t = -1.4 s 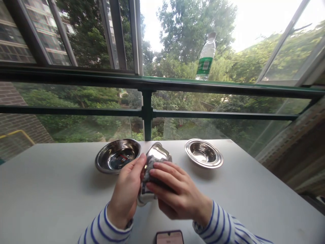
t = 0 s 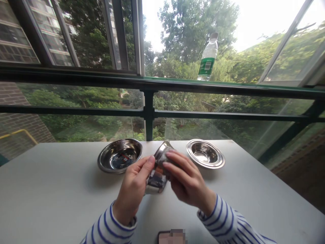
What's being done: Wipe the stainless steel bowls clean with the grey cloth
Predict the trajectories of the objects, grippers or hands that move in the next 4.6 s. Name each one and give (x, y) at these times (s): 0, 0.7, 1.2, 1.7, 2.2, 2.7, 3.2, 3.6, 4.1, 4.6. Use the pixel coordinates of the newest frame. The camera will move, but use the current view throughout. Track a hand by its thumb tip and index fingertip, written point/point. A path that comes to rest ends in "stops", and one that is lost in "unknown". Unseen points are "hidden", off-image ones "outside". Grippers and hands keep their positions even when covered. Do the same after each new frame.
stainless steel bowl: (158, 169) (162, 172) (157, 169) (160, 173) (165, 172) (163, 174) (158, 174) (159, 171) (157, 170) (157, 167)
grey cloth: (164, 161) (166, 164) (155, 173) (163, 162) (182, 173) (179, 175) (169, 162) (167, 163) (161, 163) (159, 164)
left hand: (158, 158)/(161, 164) (161, 163)/(165, 159) (159, 159)/(165, 160) (161, 161)/(167, 159) (163, 162)/(168, 171) (161, 161)/(166, 168) (157, 158)/(160, 162) (156, 158)/(159, 163) (155, 158)/(158, 162) (154, 155)/(162, 160)
right hand: (173, 177)/(163, 165) (176, 169)/(167, 156) (166, 192)/(154, 181) (169, 184)/(158, 170) (181, 157)/(173, 149) (178, 163)/(169, 152) (174, 174)/(163, 162) (172, 177)/(161, 166) (171, 180)/(159, 169) (169, 180)/(158, 169)

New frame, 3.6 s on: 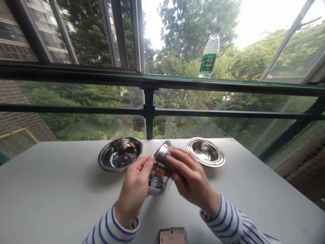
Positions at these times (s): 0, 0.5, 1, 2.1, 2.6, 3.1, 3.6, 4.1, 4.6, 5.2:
grey cloth: (168, 161) (161, 161) (160, 163) (174, 159) (180, 172) (178, 166) (163, 164) (162, 161) (160, 164) (181, 174)
left hand: (156, 156)/(160, 161) (156, 157)/(158, 160) (154, 153)/(163, 158) (157, 156)/(157, 153) (153, 154)/(156, 156) (155, 157)/(157, 159) (158, 159)/(162, 169) (159, 159)/(162, 167) (157, 158)/(160, 164) (156, 154)/(157, 164)
right hand: (173, 175)/(162, 164) (172, 178)/(160, 167) (170, 178)/(159, 167) (175, 169)/(168, 155) (180, 160)/(172, 150) (179, 162)/(170, 151) (173, 174)/(163, 162) (170, 177)/(161, 164) (167, 189)/(155, 176) (181, 156)/(173, 147)

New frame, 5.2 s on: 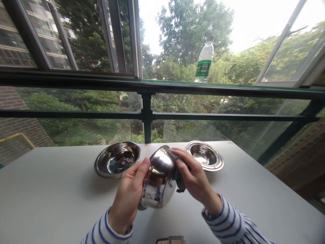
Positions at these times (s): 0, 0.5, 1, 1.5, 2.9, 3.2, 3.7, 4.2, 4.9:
grey cloth: (179, 180) (157, 170) (176, 170) (169, 164) (163, 167) (182, 177) (183, 178) (182, 179) (159, 171)
left hand: (153, 159)/(155, 169) (153, 162)/(157, 163) (154, 166)/(158, 164) (157, 167)/(161, 164) (156, 163)/(160, 163) (156, 164)/(162, 169) (145, 158)/(144, 167) (149, 160)/(146, 170) (149, 160)/(148, 170)
right hand: (179, 161)/(171, 152) (166, 192)/(155, 179) (176, 168)/(169, 160) (174, 171)/(165, 163) (171, 177)/(162, 168) (179, 161)/(171, 155) (180, 159)/(173, 152) (179, 160)/(170, 153) (169, 185)/(156, 172)

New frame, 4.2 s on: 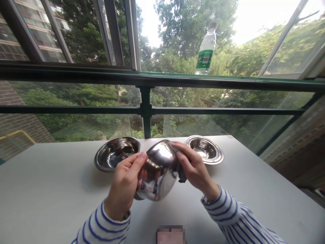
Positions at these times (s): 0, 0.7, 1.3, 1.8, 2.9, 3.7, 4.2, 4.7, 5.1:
stainless steel bowl: (157, 170) (156, 173) (157, 174) (150, 165) (144, 155) (148, 150) (148, 153) (155, 163) (155, 166)
grey cloth: (181, 171) (158, 164) (181, 167) (183, 164) (169, 159) (164, 158) (176, 163) (178, 163) (154, 161)
left hand: (148, 154)/(146, 164) (149, 154)/(148, 164) (139, 151)/(140, 152) (128, 148)/(131, 145) (121, 147)/(127, 138) (122, 149)/(129, 142) (121, 145)/(128, 140) (133, 149)/(134, 149) (138, 150)/(139, 152)
right hand: (178, 154)/(170, 147) (169, 177)/(156, 165) (179, 157)/(168, 147) (180, 153)/(172, 140) (172, 172)/(168, 154) (167, 178)/(160, 164) (177, 166)/(176, 145) (181, 157)/(173, 142) (166, 178)/(154, 162)

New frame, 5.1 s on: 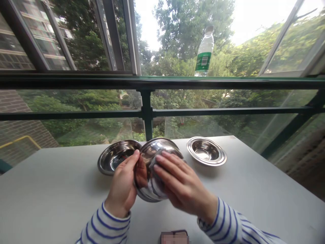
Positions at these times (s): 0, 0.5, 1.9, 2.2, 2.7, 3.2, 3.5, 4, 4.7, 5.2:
stainless steel bowl: (157, 169) (157, 173) (158, 177) (159, 174) (157, 176) (155, 175) (154, 174) (157, 177) (149, 164) (148, 159)
grey cloth: (156, 165) (169, 153) (165, 157) (151, 175) (174, 173) (161, 162) (167, 155) (166, 156) (174, 165) (171, 160)
left hand: (140, 154)/(141, 155) (140, 156)/(141, 155) (147, 156)/(148, 160) stops
right hand: (169, 182)/(156, 166) (171, 178)/(158, 162) (171, 181)/(157, 168) (166, 189)/(150, 179) (173, 174)/(159, 160) (171, 180)/(156, 166) (176, 172)/(162, 159) (177, 168)/(163, 157) (181, 164)/(171, 151) (176, 177)/(166, 164)

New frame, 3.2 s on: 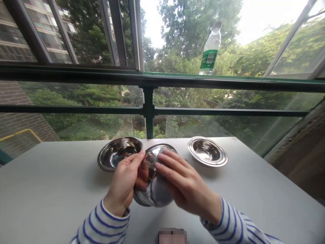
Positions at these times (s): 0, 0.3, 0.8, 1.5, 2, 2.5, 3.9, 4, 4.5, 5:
stainless steel bowl: (155, 172) (154, 171) (157, 175) (149, 161) (148, 156) (149, 158) (160, 165) (158, 167) (154, 166) (150, 160)
grey cloth: (161, 159) (168, 153) (166, 154) (175, 163) (172, 157) (164, 163) (163, 165) (164, 157) (162, 162) (161, 165)
right hand: (171, 178)/(156, 163) (176, 170)/(162, 157) (177, 166)/(163, 155) (182, 162)/(172, 149) (176, 175)/(166, 162) (162, 188)/(151, 183) (162, 194)/(148, 183) (171, 181)/(158, 165) (168, 184)/(155, 170) (166, 192)/(151, 182)

